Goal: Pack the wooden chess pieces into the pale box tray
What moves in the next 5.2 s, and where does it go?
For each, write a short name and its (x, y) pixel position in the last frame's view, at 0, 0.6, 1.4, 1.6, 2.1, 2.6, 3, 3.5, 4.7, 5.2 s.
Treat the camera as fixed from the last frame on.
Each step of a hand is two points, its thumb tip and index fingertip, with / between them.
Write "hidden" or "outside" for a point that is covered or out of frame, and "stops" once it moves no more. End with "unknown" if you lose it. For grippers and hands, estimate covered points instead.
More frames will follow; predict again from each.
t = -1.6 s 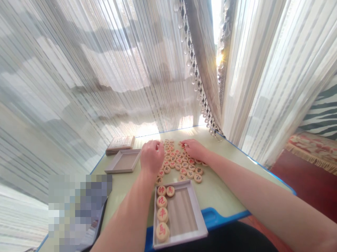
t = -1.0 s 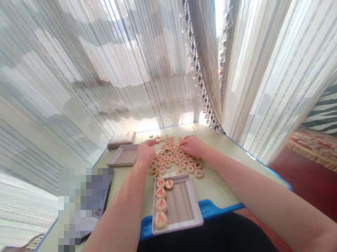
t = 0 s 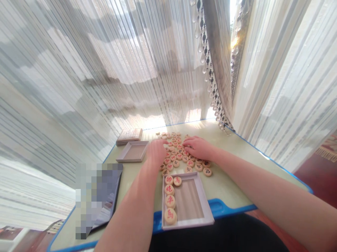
left hand: (160, 149)/(167, 144) (168, 149)/(173, 149) (172, 144)/(170, 150) (167, 143)/(168, 145) (168, 143)/(170, 145) (170, 146)/(171, 148) (171, 145)/(171, 145) (173, 147)/(179, 148) (174, 157)/(177, 155) (179, 149)/(174, 149)
right hand: (185, 148)/(182, 146) (192, 140)/(188, 139) (187, 146)/(182, 148) (187, 147)/(182, 149) (185, 147)/(182, 150) (186, 148)/(180, 142) (198, 142)/(202, 144) (200, 145)/(201, 148) (184, 152)/(187, 155) (180, 146)/(178, 149)

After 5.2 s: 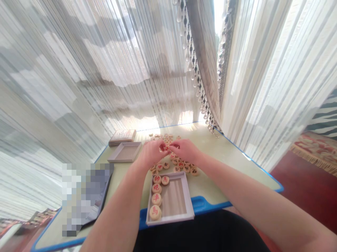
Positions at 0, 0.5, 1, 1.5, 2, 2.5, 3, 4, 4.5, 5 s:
round wooden chess piece with red character: (167, 148) (169, 145) (171, 143) (171, 146) (180, 164) (177, 175) (174, 173) (167, 176) stops
left hand: (169, 150)/(165, 150) (169, 148)/(166, 147) (166, 145)/(170, 141) (163, 140)/(164, 141) (159, 150)/(159, 151) (153, 171)/(155, 171) (154, 175)/(157, 176) (145, 175)/(155, 176) (152, 182)/(156, 176) (152, 182)/(154, 169)
right hand: (170, 147)/(168, 151) (169, 145)/(169, 144) (169, 148)/(171, 146) (172, 149)/(167, 146) (178, 171)/(176, 165) (181, 185)/(173, 178) (180, 186)/(175, 183) (165, 186)/(167, 182) (163, 185)/(164, 177) (169, 178)/(167, 175)

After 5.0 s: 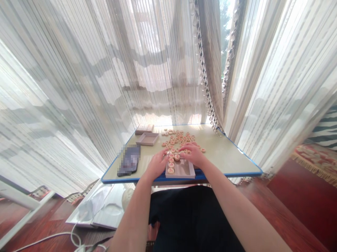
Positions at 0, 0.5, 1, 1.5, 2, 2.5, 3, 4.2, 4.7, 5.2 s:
left hand: (168, 156)/(168, 150) (168, 156)/(170, 153) (166, 156)/(170, 153) (165, 156)/(169, 152) (165, 156)/(169, 154) (165, 157)/(170, 155) (166, 157)/(170, 154) (167, 158)/(170, 155) (165, 152)/(167, 149) (179, 138)/(182, 137)
right hand: (180, 155)/(178, 153) (187, 155)/(181, 154) (186, 151)/(181, 151) (188, 145)/(183, 147) (182, 145)/(180, 146) (178, 154)/(178, 154) (178, 153)/(178, 154) (180, 159)/(175, 161) (188, 138)/(184, 137) (192, 137)/(190, 135)

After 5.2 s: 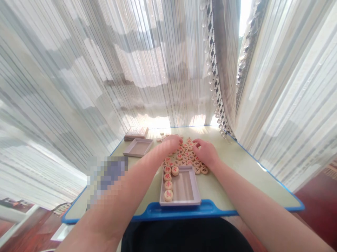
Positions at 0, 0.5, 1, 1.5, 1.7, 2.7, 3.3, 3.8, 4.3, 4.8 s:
round wooden chess piece with red character: hidden hidden (181, 142) (188, 139) (190, 139) (191, 140) (190, 142) (190, 143) (191, 144) (183, 183)
left hand: (178, 147)/(183, 144) (182, 143)/(182, 146) (182, 143)/(182, 142) (190, 138)/(188, 135) (192, 138)/(191, 137) (191, 142)/(192, 143) (190, 144)/(190, 146) (189, 143)/(188, 146) (187, 138)/(186, 144) (162, 134)/(169, 143)
right hand: (195, 146)/(192, 143) (193, 145)/(190, 146) (194, 145)/(190, 145) (192, 144)/(191, 141) (192, 142)/(192, 142) (192, 144)/(192, 138) (193, 146)/(191, 141) (193, 147)/(191, 141) (192, 148)/(191, 143) (183, 187)/(186, 180)

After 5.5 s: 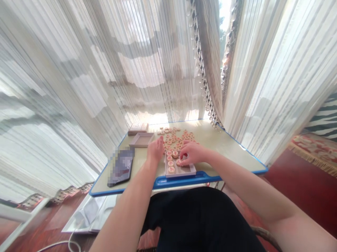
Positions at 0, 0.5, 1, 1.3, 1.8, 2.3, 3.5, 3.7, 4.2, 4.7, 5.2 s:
left hand: (161, 137)/(164, 146) (162, 138)/(164, 147) (163, 138)/(165, 148) (164, 138)/(165, 148) (166, 139)/(166, 148) (167, 139)/(167, 149) stops
right hand: (180, 164)/(183, 162) (180, 164)/(183, 161) (180, 163)/(180, 163) (179, 163)/(179, 163) (177, 163)/(179, 163) (177, 162)/(179, 162) (179, 165)/(175, 169) (180, 164)/(175, 169) (181, 168)/(177, 176) (182, 168)/(180, 176) (173, 172)/(173, 174)

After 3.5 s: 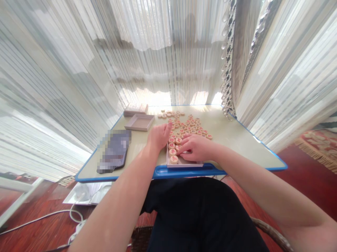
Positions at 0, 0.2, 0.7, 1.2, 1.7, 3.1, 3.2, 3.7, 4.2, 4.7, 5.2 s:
right hand: (182, 154)/(177, 158) (183, 153)/(177, 157) (185, 158)/(179, 166) (185, 158)/(183, 167) (176, 161)/(175, 164) (176, 162)/(175, 163) (176, 162)/(176, 163) (182, 142)/(179, 139) (178, 154)/(179, 156) (180, 151)/(179, 154) (182, 150)/(179, 150)

